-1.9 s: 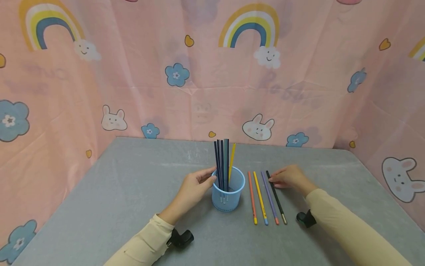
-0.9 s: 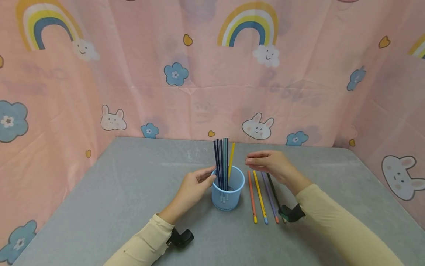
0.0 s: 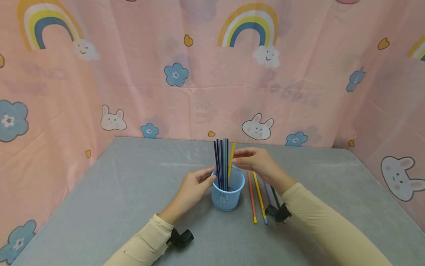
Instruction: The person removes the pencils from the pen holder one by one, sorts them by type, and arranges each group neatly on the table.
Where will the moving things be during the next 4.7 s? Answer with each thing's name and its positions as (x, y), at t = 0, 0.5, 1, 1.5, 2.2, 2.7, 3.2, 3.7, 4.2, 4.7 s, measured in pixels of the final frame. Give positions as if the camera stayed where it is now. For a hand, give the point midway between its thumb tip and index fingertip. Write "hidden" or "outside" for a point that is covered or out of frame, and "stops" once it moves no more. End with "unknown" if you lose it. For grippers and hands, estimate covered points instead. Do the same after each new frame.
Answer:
yellow pencil with blue eraser: (231, 164) (231, 164) (239, 153) (249, 146) (274, 150) (283, 161) (288, 173) (287, 183) (286, 189) (284, 194)
right hand: (238, 157) (236, 154) (245, 141) (257, 132) (280, 135) (287, 144) (288, 154) (286, 164) (285, 171) (282, 176)

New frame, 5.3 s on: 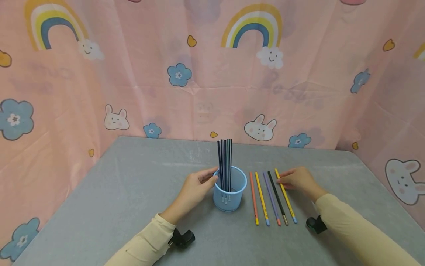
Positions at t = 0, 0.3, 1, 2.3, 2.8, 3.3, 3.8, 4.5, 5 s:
dark striped pencil: (220, 166) (220, 166) (220, 166) (220, 166) (220, 166) (220, 166) (220, 166) (221, 166) (214, 151)
left hand: (224, 172) (224, 172) (224, 172) (224, 172) (224, 172) (224, 171) (226, 157) (228, 156) (218, 136)
right hand: (284, 179) (284, 181) (276, 165) (249, 176) stops

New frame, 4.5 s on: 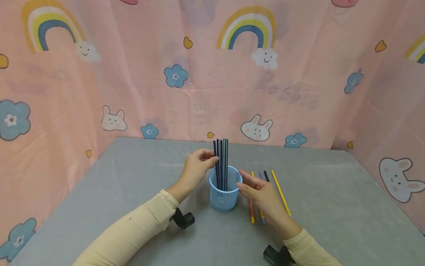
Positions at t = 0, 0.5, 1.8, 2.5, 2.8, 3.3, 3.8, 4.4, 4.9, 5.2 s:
dark striped pencil: (216, 166) (209, 150) (194, 189) stops
dark striped pencil: (219, 166) (219, 166) (219, 166) (219, 166) (219, 166) (219, 166) (219, 166) (219, 165) (218, 159) (215, 153)
left hand: (223, 156) (214, 136) (204, 173) (203, 176) (204, 170) (218, 156) (225, 155) (226, 154) (225, 145) (221, 139)

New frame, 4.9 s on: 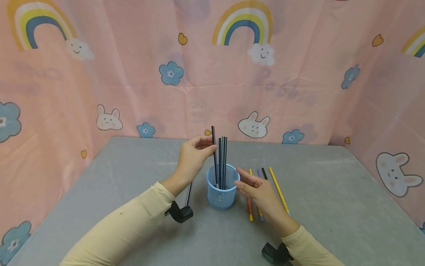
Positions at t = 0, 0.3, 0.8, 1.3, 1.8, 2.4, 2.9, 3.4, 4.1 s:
dark striped pencil: (215, 157) (212, 152) (201, 143) (193, 152) (188, 166) (184, 183) (182, 187) stops
left hand: (222, 143) (218, 137) (204, 127) (198, 134) (197, 147) (195, 164) (194, 169) stops

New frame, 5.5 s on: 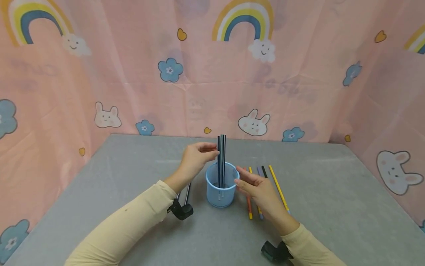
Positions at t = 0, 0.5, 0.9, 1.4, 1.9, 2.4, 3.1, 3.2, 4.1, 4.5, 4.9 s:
dark striped pencil: (219, 162) (219, 162) (217, 158) (212, 151) (197, 146) (185, 159) (175, 180) (174, 180) (172, 185) stops
left hand: (224, 148) (226, 149) (223, 143) (216, 132) (200, 126) (193, 137) (188, 158) (188, 160) (185, 168) (185, 168) (195, 151)

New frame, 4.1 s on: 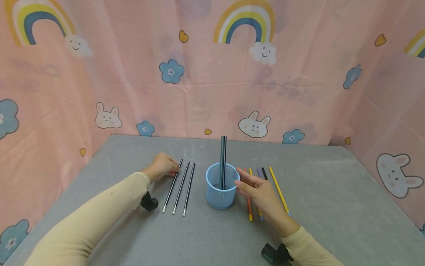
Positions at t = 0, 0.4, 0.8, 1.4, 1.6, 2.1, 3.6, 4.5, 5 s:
teal striped pencil: (222, 163) (222, 163) (222, 163) (222, 163) (222, 163) (222, 162) (206, 138) (185, 161) (172, 173)
left hand: (186, 169) (185, 169) (196, 152) (217, 149) (221, 149) (229, 149) (213, 121) (196, 142) (186, 154)

